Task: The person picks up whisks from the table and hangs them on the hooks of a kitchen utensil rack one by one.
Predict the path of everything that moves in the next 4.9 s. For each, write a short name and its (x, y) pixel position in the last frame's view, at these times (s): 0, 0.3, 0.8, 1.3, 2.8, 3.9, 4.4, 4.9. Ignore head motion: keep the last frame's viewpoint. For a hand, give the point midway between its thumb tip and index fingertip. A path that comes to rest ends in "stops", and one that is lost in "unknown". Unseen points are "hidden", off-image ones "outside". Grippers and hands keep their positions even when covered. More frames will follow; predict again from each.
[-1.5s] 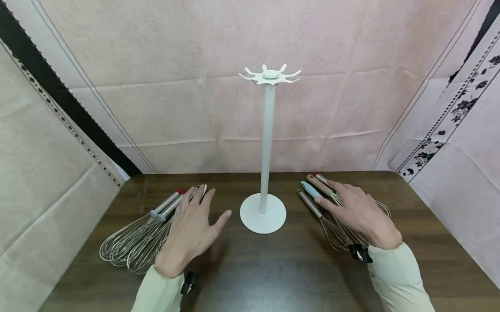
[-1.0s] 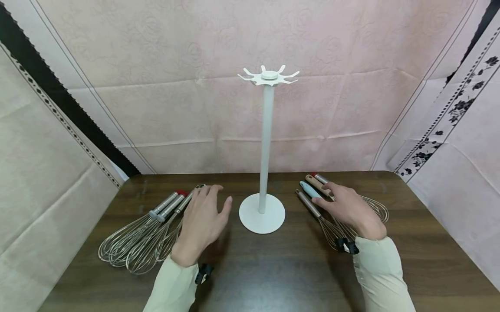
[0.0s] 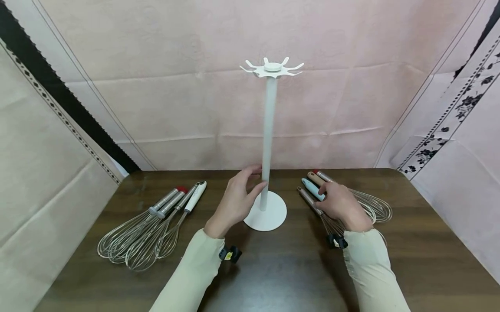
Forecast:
small steel whisk: (319, 212) (319, 212) (319, 213) (318, 213) (317, 202) (318, 193) (319, 191) (319, 186)
right hand: (314, 199) (314, 207) (321, 221) (322, 221) (319, 210) (317, 202) (317, 198) (318, 192)

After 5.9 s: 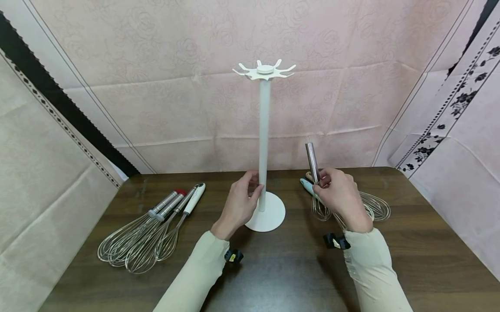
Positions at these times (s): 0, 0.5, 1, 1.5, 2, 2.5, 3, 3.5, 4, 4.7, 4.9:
small steel whisk: (316, 178) (316, 174) (316, 172) (316, 168) (317, 165) (317, 160) (318, 157) (315, 152) (310, 145) (302, 140) (298, 138)
right hand: (314, 182) (314, 179) (312, 174) (311, 172) (314, 168) (315, 165) (316, 161) (312, 157) (306, 152) (298, 146) (296, 144)

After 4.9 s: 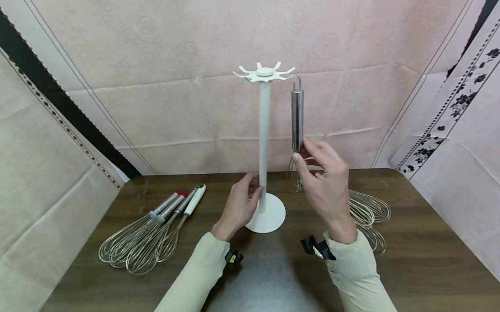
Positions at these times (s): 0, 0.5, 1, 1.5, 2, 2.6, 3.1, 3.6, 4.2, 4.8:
small steel whisk: (298, 140) (292, 134) (286, 137) (277, 141) (273, 139) stops
right hand: (295, 146) (289, 140) (284, 143) (272, 150) (274, 150) (291, 154) (302, 167) (307, 178) (316, 190) (331, 206)

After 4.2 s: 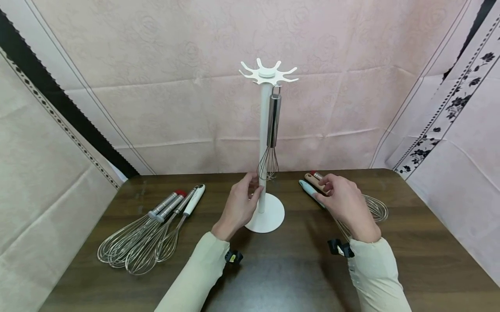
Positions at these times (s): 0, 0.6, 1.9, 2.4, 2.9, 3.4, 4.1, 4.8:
whisk with light blue handle: (320, 201) (320, 201) (325, 208) (321, 209) (322, 209) (320, 204) (319, 193) (318, 185)
right hand: (315, 190) (329, 205) (333, 221) (327, 220) (329, 221) (329, 218) (324, 208) (322, 200)

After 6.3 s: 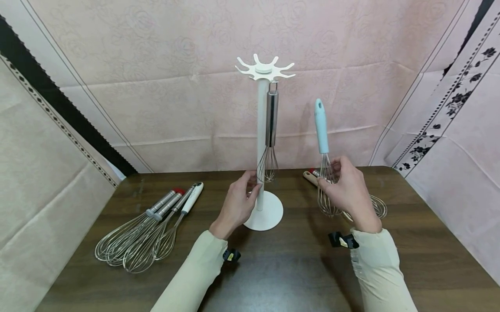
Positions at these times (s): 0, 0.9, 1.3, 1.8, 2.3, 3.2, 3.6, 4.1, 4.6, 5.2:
whisk with light blue handle: (324, 153) (324, 143) (322, 141) (314, 139) (311, 136) (302, 138) (296, 137) (286, 139) (274, 142) (263, 143)
right hand: (323, 171) (321, 162) (318, 160) (311, 159) (307, 158) (301, 158) (295, 156) (285, 159) (270, 166) (258, 173)

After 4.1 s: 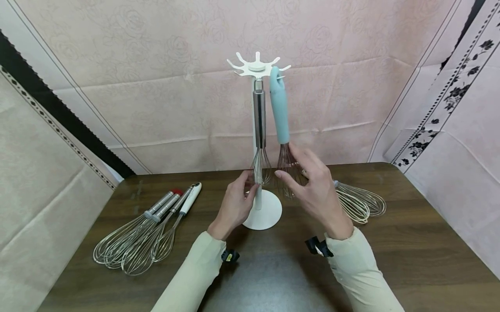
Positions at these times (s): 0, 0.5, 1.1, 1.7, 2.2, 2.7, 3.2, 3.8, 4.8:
whisk with light blue handle: (283, 137) (271, 140) (260, 142) stops
whisk with beige handle: (348, 202) (348, 202) (348, 202) (348, 202) (348, 202) (348, 202) (348, 202) (328, 189) (325, 192)
right hand: (281, 157) (266, 165) (254, 172) (259, 173) (279, 169) (301, 173) (315, 179) (328, 190) (337, 200)

